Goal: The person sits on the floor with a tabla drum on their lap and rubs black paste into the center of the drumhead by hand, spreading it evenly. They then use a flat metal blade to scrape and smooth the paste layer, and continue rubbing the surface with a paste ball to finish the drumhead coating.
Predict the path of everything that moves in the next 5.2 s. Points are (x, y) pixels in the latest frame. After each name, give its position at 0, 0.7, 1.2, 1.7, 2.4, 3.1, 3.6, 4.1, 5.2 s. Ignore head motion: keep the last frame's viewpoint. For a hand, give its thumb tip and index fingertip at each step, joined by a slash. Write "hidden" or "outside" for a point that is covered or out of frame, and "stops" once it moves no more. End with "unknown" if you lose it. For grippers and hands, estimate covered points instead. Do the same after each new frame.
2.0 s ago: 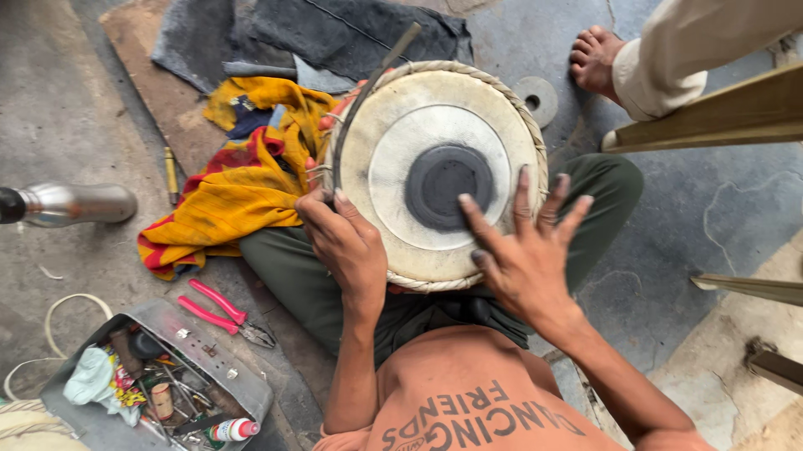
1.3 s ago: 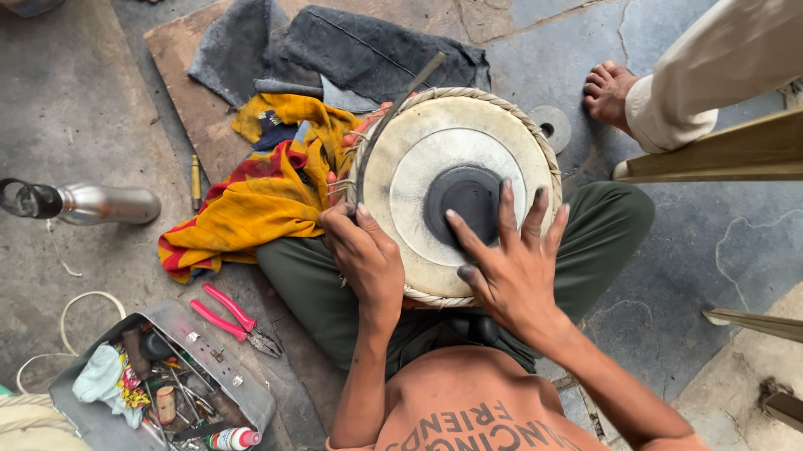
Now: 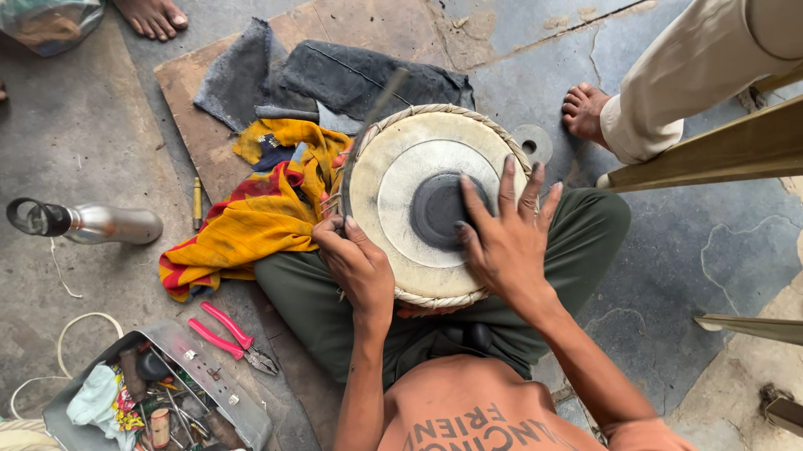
flat curved metal blade: (361, 138) (434, 174) (441, 178) (440, 260) (495, 243) (520, 217) (521, 234) (318, 212) (268, 287)
left hand: (354, 220)/(342, 219) (379, 220)/(377, 201) (384, 229)/(395, 201) (381, 317)/(393, 280) (442, 324)/(439, 303) (468, 295)/(466, 277) (474, 316)/(472, 300) (328, 270)/(321, 259) (292, 305)/(283, 300)
right hand: (463, 238)/(465, 195) (497, 183)/(488, 164) (510, 202)/(484, 180) (522, 256)/(484, 245) (476, 283)/(497, 246) (515, 245)/(542, 222) (562, 215)/(590, 206) (585, 185)/(587, 188) (530, 174)/(528, 162)

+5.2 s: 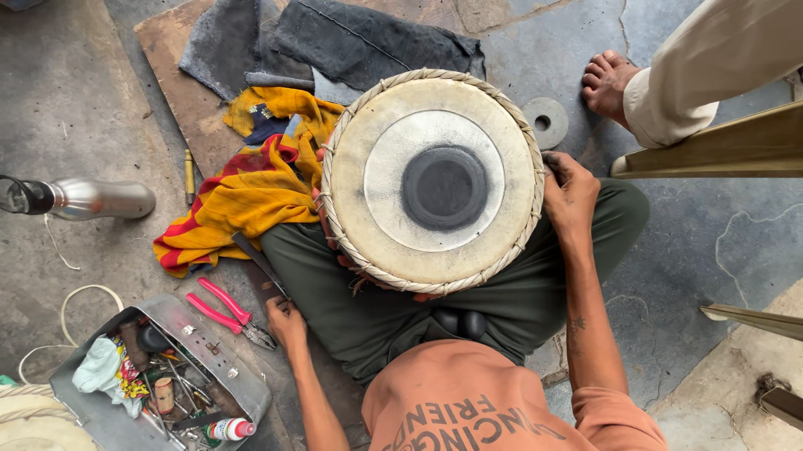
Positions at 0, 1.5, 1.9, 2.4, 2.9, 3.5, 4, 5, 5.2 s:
left hand: (288, 285)/(279, 280) (281, 190)/(269, 174) (365, 108)/(355, 73) (395, 93)/(382, 72) (402, 98)/(381, 78) (405, 95)/(380, 81) (402, 99)/(378, 84) stops
right hand: (538, 160)/(537, 147) (612, 150)/(587, 175) (563, 146)/(560, 145) (569, 146)/(558, 158) (566, 152)/(564, 154) (582, 168)/(584, 138) (465, 237)/(453, 192) (472, 233)/(465, 185) (471, 230)/(458, 187)

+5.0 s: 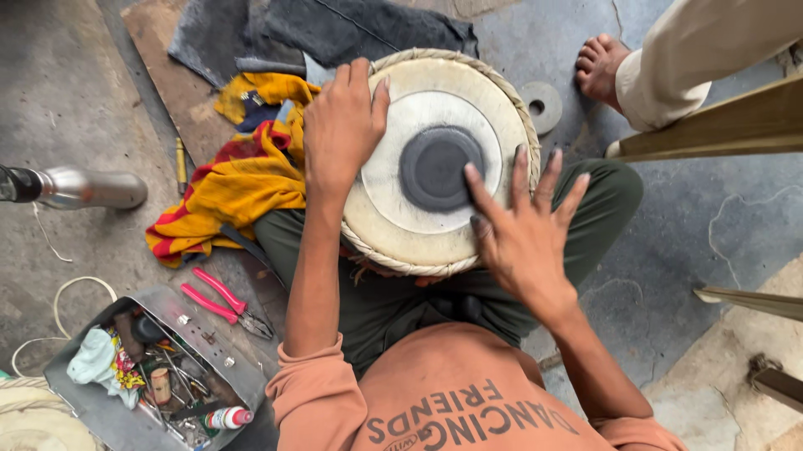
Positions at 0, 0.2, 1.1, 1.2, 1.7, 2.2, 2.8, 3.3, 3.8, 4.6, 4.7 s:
tabla drum: (434, 163) (437, 164) (432, 164) (434, 166) (432, 163) (437, 162) (433, 164) (428, 164) (439, 166) (447, 155) (450, 150)
left hand: (391, 78)/(369, 68) (391, 79)/(368, 69) (393, 77)/(368, 69) (394, 77)/(369, 69) (391, 74)/(366, 61) (392, 76)/(369, 63) (388, 80)/(366, 71) (473, 117)/(446, 46) (536, 135)/(561, 30) (402, 242)/(353, 208) (406, 235)/(360, 204)
right hand: (464, 213)/(456, 164) (463, 209)/(449, 166) (441, 210)/(428, 167) (448, 201)/(439, 157) (443, 204)/(427, 161) (450, 208)/(441, 161) (459, 209)/(452, 160) (514, 159)/(524, 117) (549, 184)/(557, 165) (410, 218)/(379, 181) (424, 167)/(405, 131)

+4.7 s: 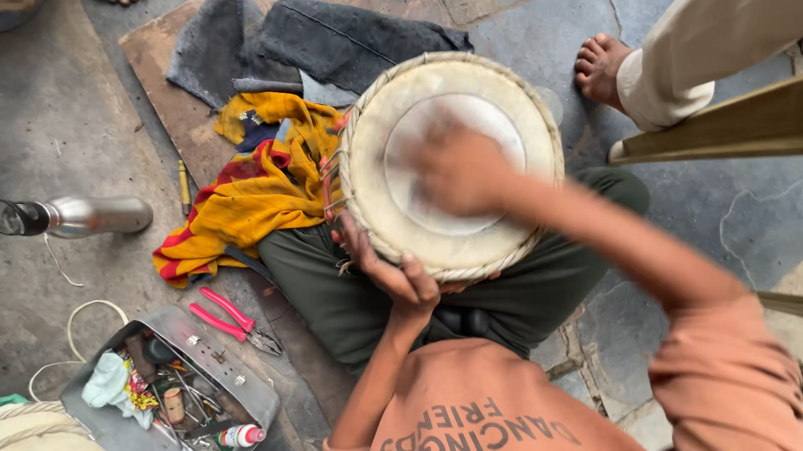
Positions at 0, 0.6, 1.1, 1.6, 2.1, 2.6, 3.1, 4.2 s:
tabla drum: (449, 167) (453, 157) (451, 160) (432, 183) (441, 203) (444, 222) (440, 226) (447, 187)
left hand: (408, 255)/(361, 226) (417, 233)/(360, 208) (403, 238)/(347, 209) (357, 175)/(331, 138) (397, 187)/(345, 126) (395, 215)/(337, 161) (391, 224)/(333, 172) (580, 294)/(612, 204)
right hand: (424, 183)/(403, 148) (412, 141)/(390, 97) (418, 118)/(412, 75) (476, 130)/(462, 71) (502, 300)/(491, 248) (531, 310)/(518, 286) (542, 315)/(546, 282) (552, 200)/(548, 157)

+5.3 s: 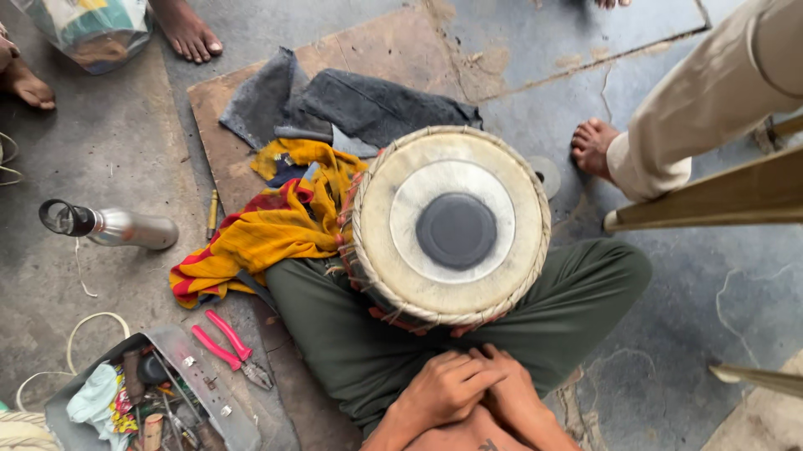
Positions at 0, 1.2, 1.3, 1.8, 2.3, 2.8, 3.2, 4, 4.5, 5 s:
smooth black polishing ball: hidden (475, 326) (475, 334) (530, 354) (558, 322) (516, 329) (510, 288) (461, 247) (505, 194) (436, 259)
left hand: (483, 387)/(501, 367) (488, 361)/(459, 303) (490, 365)/(459, 308) (551, 384)/(528, 339) (552, 372)/(514, 315) (521, 357)/(488, 318) (475, 332)/(459, 305) (411, 304)/(419, 277) (410, 306)/(418, 277) (410, 302)/(386, 272)
right hand: (478, 385)/(475, 355) (503, 340)/(512, 298) (492, 349)/(522, 302) (620, 302)/(577, 276) (617, 263)/(585, 256) (657, 298)/(594, 286) (595, 243)/(552, 231) (488, 206)/(470, 212) (506, 189)/(490, 199) (458, 205)/(452, 203)

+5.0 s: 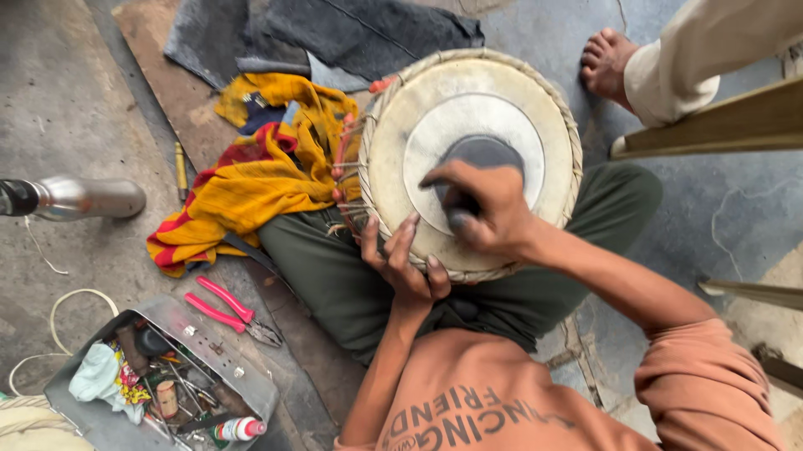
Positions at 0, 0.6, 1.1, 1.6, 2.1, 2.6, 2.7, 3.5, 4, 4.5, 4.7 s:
smooth black polishing ball: (460, 207) (458, 146) (445, 178) (496, 81) (445, 216) (539, 111) (502, 165) (488, 189) (530, 113) (466, 204) (511, 141)
left hand: (432, 253)/(406, 225) (432, 254)/(397, 233) stops
right hand: (481, 144)/(472, 142) (454, 108)/(447, 105) (457, 89)/(456, 66) (475, 67)/(469, 67) (470, 132)/(464, 135) (539, 91)/(526, 100) (520, 122)/(508, 132) (506, 124)/(501, 103) (506, 104)/(507, 116) (500, 116)/(492, 107) (514, 96)/(503, 84)

